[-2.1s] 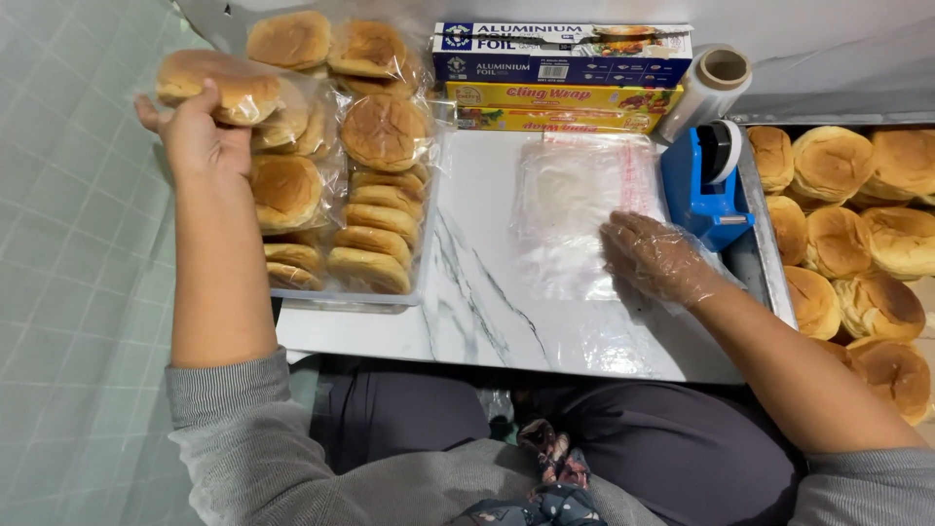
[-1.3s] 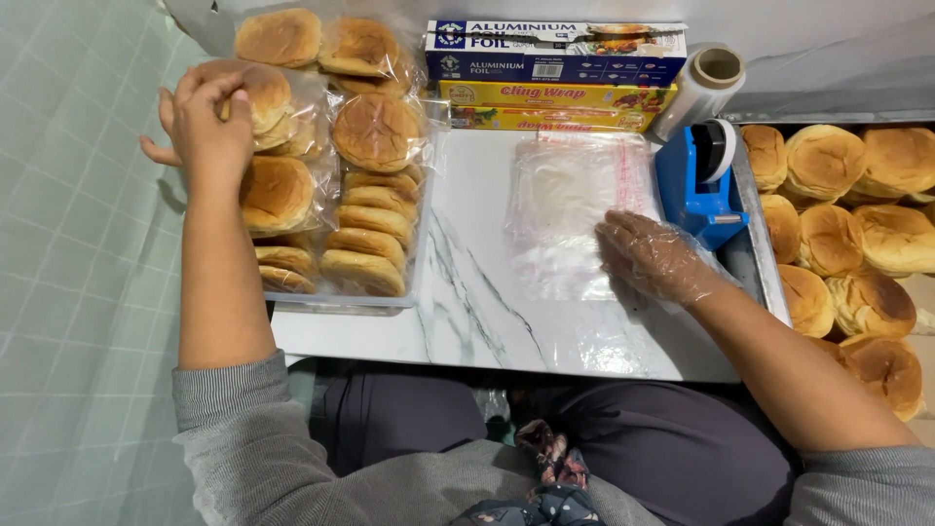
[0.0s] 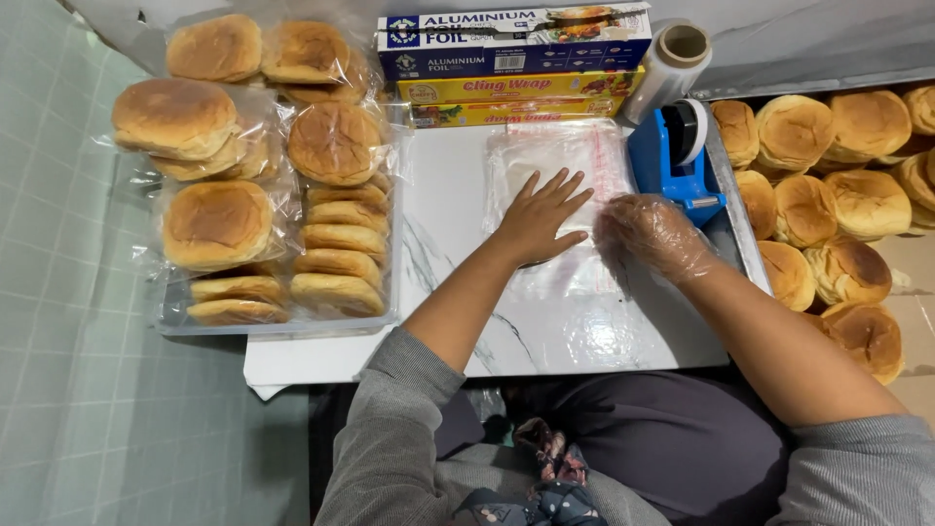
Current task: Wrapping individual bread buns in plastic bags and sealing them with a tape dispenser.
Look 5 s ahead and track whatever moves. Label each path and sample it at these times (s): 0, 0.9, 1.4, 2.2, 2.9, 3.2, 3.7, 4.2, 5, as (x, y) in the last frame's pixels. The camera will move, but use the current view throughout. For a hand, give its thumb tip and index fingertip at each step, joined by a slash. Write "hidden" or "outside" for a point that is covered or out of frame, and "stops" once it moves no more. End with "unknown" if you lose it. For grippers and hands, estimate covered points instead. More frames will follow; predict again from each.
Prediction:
clear plastic bag: (558, 205) (566, 187) (578, 189) (590, 195) (591, 202) (594, 201) (602, 203) (607, 213) (610, 216)
left hand: (586, 235)/(592, 192) (528, 165)/(541, 156) (563, 186)/(561, 183) (592, 205)/(579, 221) (557, 177)/(537, 153) (566, 188)/(555, 169) (575, 201)/(572, 178) (567, 213)/(570, 188) (567, 201)/(580, 176)
right hand: (615, 230)/(609, 212) (614, 207)/(612, 199) (609, 203)/(601, 191) (625, 197)/(625, 193) (659, 176)/(650, 174) (653, 183)/(653, 171) (641, 192)/(624, 178) (658, 180)/(607, 176) (674, 187)/(610, 172)

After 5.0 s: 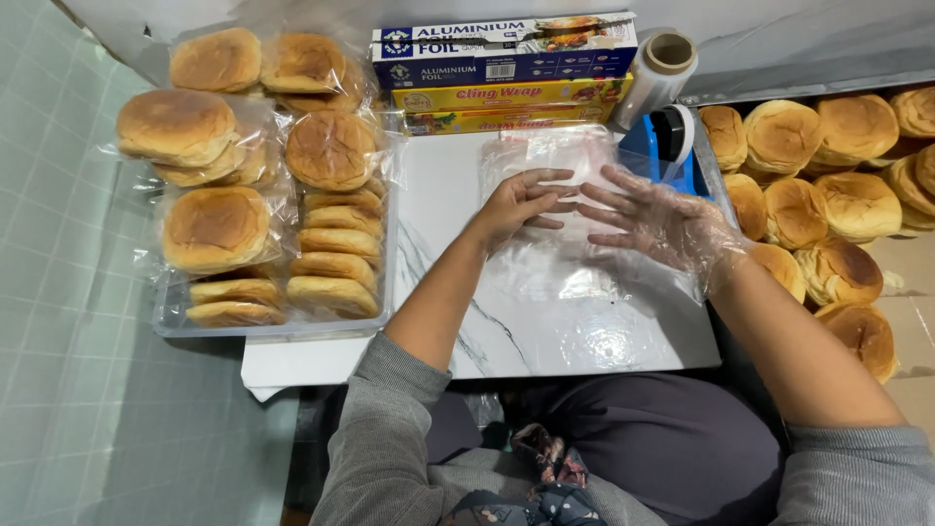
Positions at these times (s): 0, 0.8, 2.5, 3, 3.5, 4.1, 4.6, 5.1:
round golden bun: (858, 340) (858, 340) (858, 340) (858, 340) (866, 339) (791, 91) (663, 153) (607, 198)
clear plastic bag: (602, 212) (609, 238) (572, 191) (566, 187) (565, 184) (570, 174) (565, 191) (597, 205)
left hand: (559, 198)/(572, 174) (576, 248)/(591, 203) (522, 161)/(545, 157) (508, 155)/(535, 156) (505, 155)/(530, 153) (503, 150)/(542, 151) (508, 152)/(544, 158) (567, 192)/(559, 164)
right hand: (663, 182)/(601, 169) (642, 189)/(574, 189) (850, 154)/(811, 135) unknown

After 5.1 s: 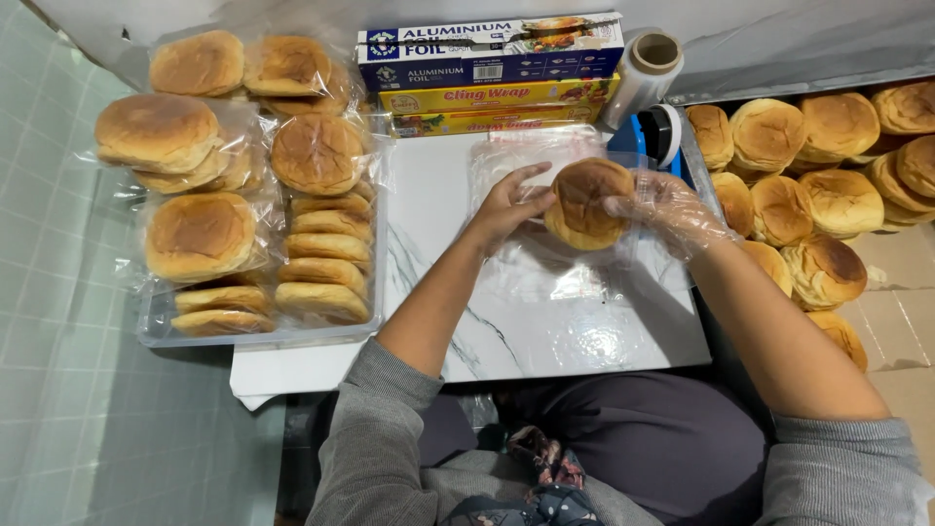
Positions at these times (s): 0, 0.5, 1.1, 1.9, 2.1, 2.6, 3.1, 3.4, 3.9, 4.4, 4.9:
round golden bun: (590, 203) (561, 205) (540, 189) (535, 179) (560, 198) (573, 218) (569, 220) (560, 208) (543, 185) (554, 195) (552, 191)
clear plastic bag: (584, 207) (577, 208) (564, 194) (557, 174) (572, 188) (572, 206) (572, 209) (564, 199) (554, 190) stops
left hand: (554, 194)/(546, 166) (569, 221)/(561, 187) (547, 194)/(541, 180) (545, 180)/(536, 166) (525, 170)/(526, 152) (542, 171)/(549, 168) (531, 168)/(532, 164) (524, 160)/(524, 170) (499, 157)/(502, 171) (517, 190)/(508, 206) (520, 195)/(516, 208)
right hand: (598, 203)/(600, 181) (585, 209)/(587, 179) (628, 162)/(611, 168) (602, 175)/(592, 171) (621, 166)/(605, 162) (618, 174)/(599, 173) (622, 182)/(608, 181) (619, 184)/(622, 174) (609, 180)/(606, 170) (614, 212)/(618, 182) (564, 227)/(554, 204)

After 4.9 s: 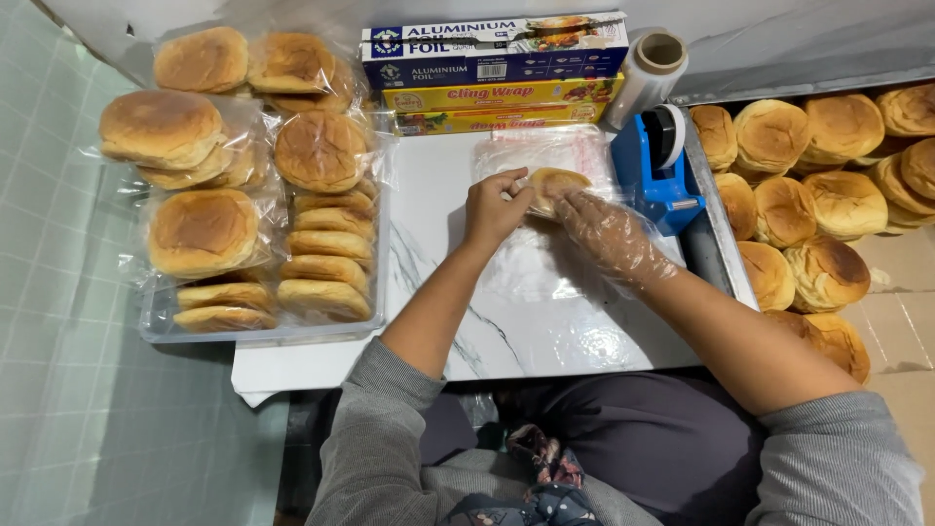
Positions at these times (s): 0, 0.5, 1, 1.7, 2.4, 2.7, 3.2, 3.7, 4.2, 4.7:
round golden bun: (557, 191) (581, 189) (551, 199) (417, 141) (304, 129) (316, 139) (319, 147) (314, 128) stops
clear plastic bag: (560, 194) (580, 189) (551, 199) (420, 143) (307, 131) (318, 139) (322, 147) (317, 130) stops
left hand: (524, 195)/(520, 209) (568, 213)/(529, 142) (548, 178)/(551, 177) (414, 146)/(357, 152) (310, 137)/(278, 107) (362, 171)/(290, 120) (374, 186)/(345, 127) (363, 154)/(345, 93) (402, 213)/(390, 141) (543, 219)/(560, 196)
right hand: (568, 228)/(558, 204) (591, 204)/(589, 178) (575, 217)/(571, 201) (589, 209)/(586, 207) (592, 198)/(588, 204) (591, 207)/(584, 203) (590, 209)/(584, 206) (588, 206)/(583, 210) (587, 204)/(583, 207) (618, 186)/(619, 163)

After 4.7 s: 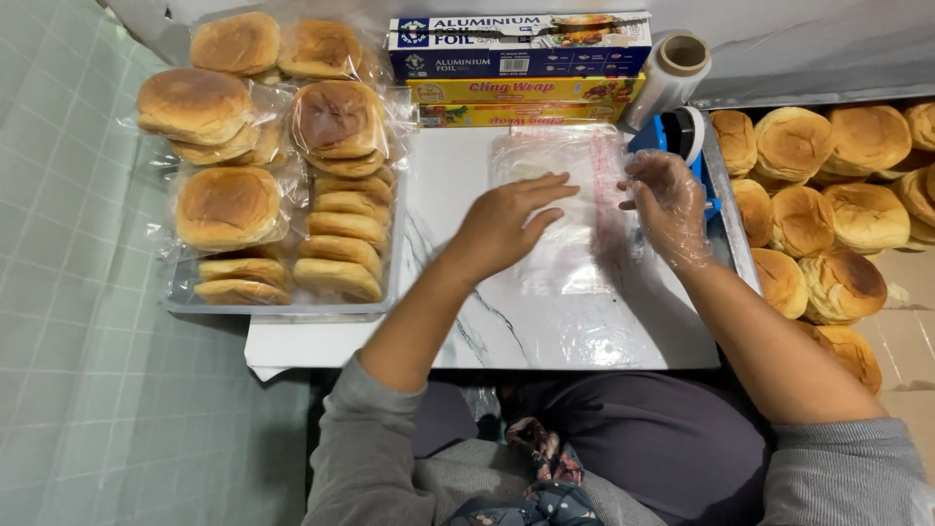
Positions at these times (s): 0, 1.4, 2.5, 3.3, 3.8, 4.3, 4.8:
clear plastic bag: (562, 202) (571, 187) (582, 215) (593, 209) (592, 204) (596, 202) (595, 189)
left hand: (558, 213)/(576, 191) (571, 197)/(594, 157) (564, 172)/(556, 165) (575, 191)/(567, 184) (573, 180)/(566, 179) (566, 187)/(549, 182) (556, 176)/(549, 162)
right hand: (635, 185)/(637, 162) (617, 189)/(612, 170) (630, 195)/(629, 190) (622, 197)/(624, 192) (626, 196)/(631, 197) (629, 189)/(611, 187) (690, 151)/(618, 160)

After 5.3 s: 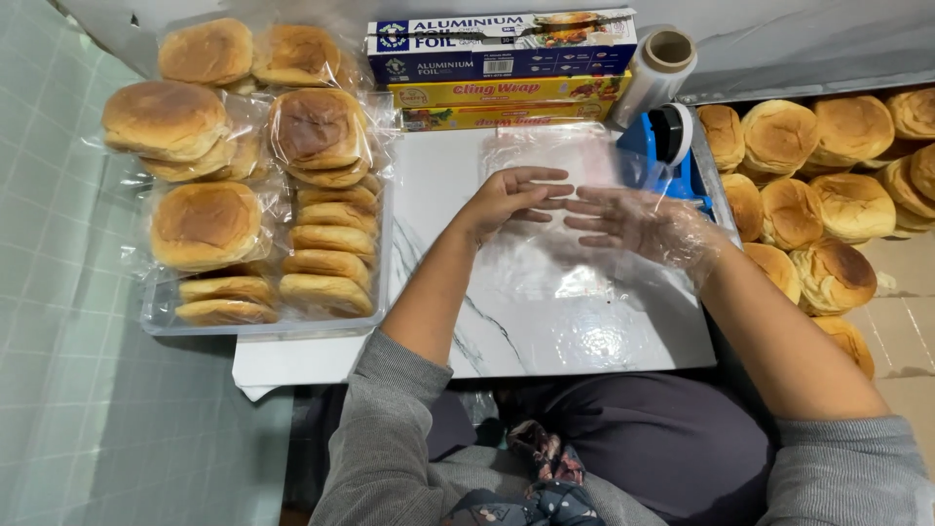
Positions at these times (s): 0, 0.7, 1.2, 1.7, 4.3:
clear plastic bag: (602, 213) (606, 225) (607, 233) (608, 215) (567, 180)
left hand: (551, 193)/(566, 177) (546, 176)/(585, 186) (548, 178)/(580, 184) (559, 184)/(588, 197) (511, 153)/(531, 142)
right hand: (618, 201)/(572, 187) (618, 216)/(574, 183) (634, 222)/(578, 168) (649, 183)/(620, 131) (838, 247)/(860, 261)

